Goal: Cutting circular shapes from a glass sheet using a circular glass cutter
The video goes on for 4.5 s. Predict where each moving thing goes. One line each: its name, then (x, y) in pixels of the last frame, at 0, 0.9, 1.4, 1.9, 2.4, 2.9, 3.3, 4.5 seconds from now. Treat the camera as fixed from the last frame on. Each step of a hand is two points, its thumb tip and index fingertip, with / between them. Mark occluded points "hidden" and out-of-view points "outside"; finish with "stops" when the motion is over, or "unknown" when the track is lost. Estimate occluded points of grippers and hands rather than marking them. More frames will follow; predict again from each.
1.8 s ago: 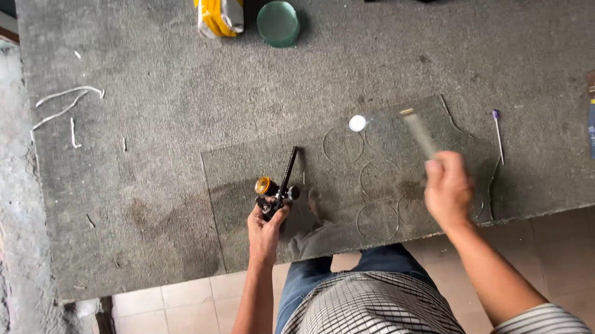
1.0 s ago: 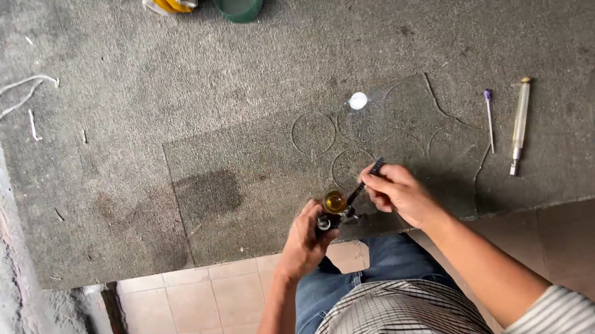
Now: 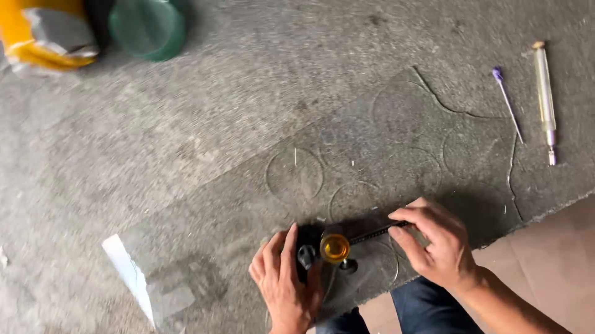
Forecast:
black circular glass cutter with amber oil cap: (337, 247) (337, 261) (347, 241) (344, 237) (345, 232) (321, 249) (325, 249) (345, 242)
purple-tipped swab stick: (509, 105) (509, 105) (509, 105) (509, 105) (509, 105) (509, 105) (509, 105) (502, 89)
left hand: (325, 260)/(292, 228) (281, 271)/(286, 262) (322, 271)/(291, 230) (325, 259)/(298, 230) (320, 257)/(308, 223) (318, 254)/(305, 221) (320, 253)/(306, 222) (254, 284)/(203, 271)
right hand: (395, 229)/(392, 218) (400, 212)/(395, 212) (411, 207)/(399, 203) (409, 207)/(396, 206) (404, 206)/(396, 208) (299, 280)/(307, 264) (302, 247)/(323, 247) (508, 104)/(505, 109)

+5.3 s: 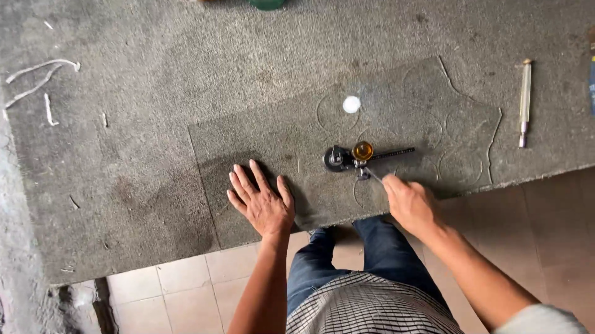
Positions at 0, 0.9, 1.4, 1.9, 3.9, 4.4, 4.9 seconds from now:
black circular glass cutter with amber oil cap: (361, 158) (361, 158) (361, 158) (361, 158) (354, 175) (365, 173) (330, 168)
purple-tipped swab stick: (377, 178) (356, 203) (333, 176) (352, 130) (441, 98) stops
right hand: (390, 194)/(388, 199) (365, 220)/(364, 225) (338, 195)/(338, 198) (365, 127)/(362, 130) (393, 162)/(402, 155) (398, 159)/(404, 162) (313, 204)/(318, 213)

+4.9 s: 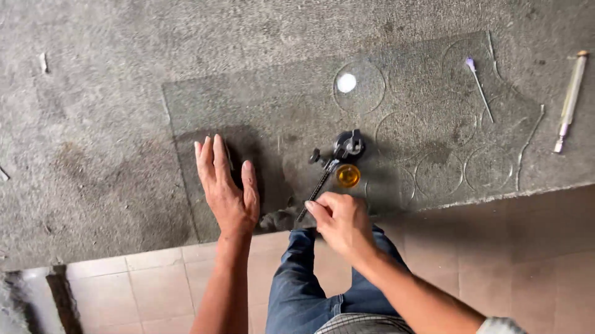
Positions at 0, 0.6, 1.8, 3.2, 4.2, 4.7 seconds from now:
black circular glass cutter with amber oil cap: (337, 163) (321, 191) (383, 148) (357, 161) (359, 165) (350, 157)
pen-style glass cutter with brass end: (571, 100) (571, 100) (571, 100) (571, 100) (571, 100) (552, 106)
left hand: (247, 164)/(216, 139) (227, 164)/(184, 147) (237, 162)/(193, 141) (354, 168)/(351, 129) (362, 167)/(357, 129) unknown
right hand: (314, 207)/(318, 219) (322, 193)/(282, 167) (397, 149)/(433, 125) (340, 151)/(351, 137) (338, 153)/(350, 139) unknown

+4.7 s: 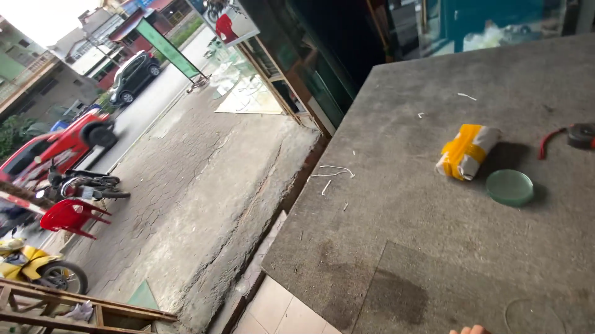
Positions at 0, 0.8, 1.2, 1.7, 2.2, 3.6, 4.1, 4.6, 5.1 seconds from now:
black circular glass cutter with amber oil cap: outside (480, 333) (400, 289) (400, 289) outside outside outside outside outside

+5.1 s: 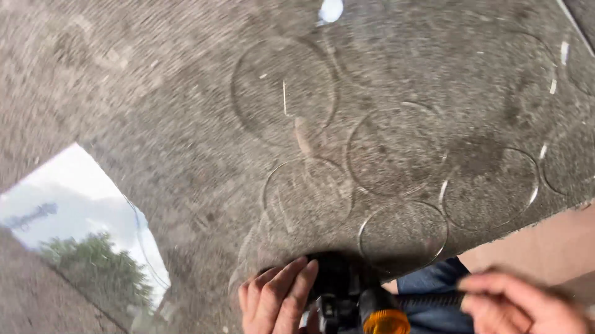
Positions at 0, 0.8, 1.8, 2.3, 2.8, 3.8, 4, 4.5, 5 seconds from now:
black circular glass cutter with amber oil cap: (372, 306) (352, 262) (385, 248) (367, 255) (337, 267) (362, 251) (367, 235) (368, 239) (307, 259)
left hand: (318, 302)/(313, 264) (303, 301)/(287, 267) (316, 263)/(309, 233) (326, 262)/(307, 229) (324, 266)/(309, 232) (195, 290)/(127, 298) (165, 256)/(81, 264) (163, 251)/(81, 251) (155, 260)/(69, 259)

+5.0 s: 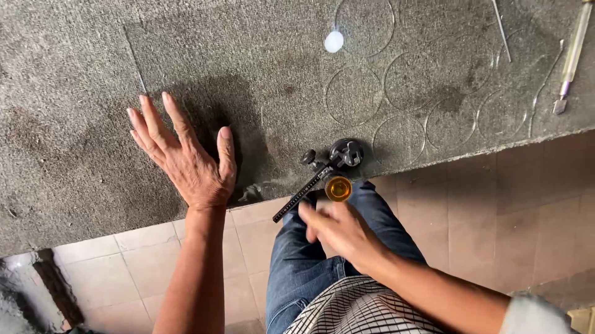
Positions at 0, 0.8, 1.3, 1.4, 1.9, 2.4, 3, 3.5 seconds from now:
black circular glass cutter with amber oil cap: (330, 173) (332, 156) (371, 134) (377, 136) (387, 158) (386, 163) (358, 166) (378, 165)
left hand: (227, 126)/(166, 96) (220, 132)/(158, 104) (224, 133)/(158, 104) (225, 132)/(159, 103) (227, 130)/(162, 100) (228, 129)/(164, 101) (362, 175)/(348, 140) (376, 172)/(354, 139)
right hand: (303, 207)/(315, 235) (288, 163)/(301, 123) (368, 109)/(408, 63) (379, 114)/(425, 72) (398, 156)/(444, 127) (399, 164)/(440, 139) (337, 168)/(345, 149) (529, 66)/(533, 72)

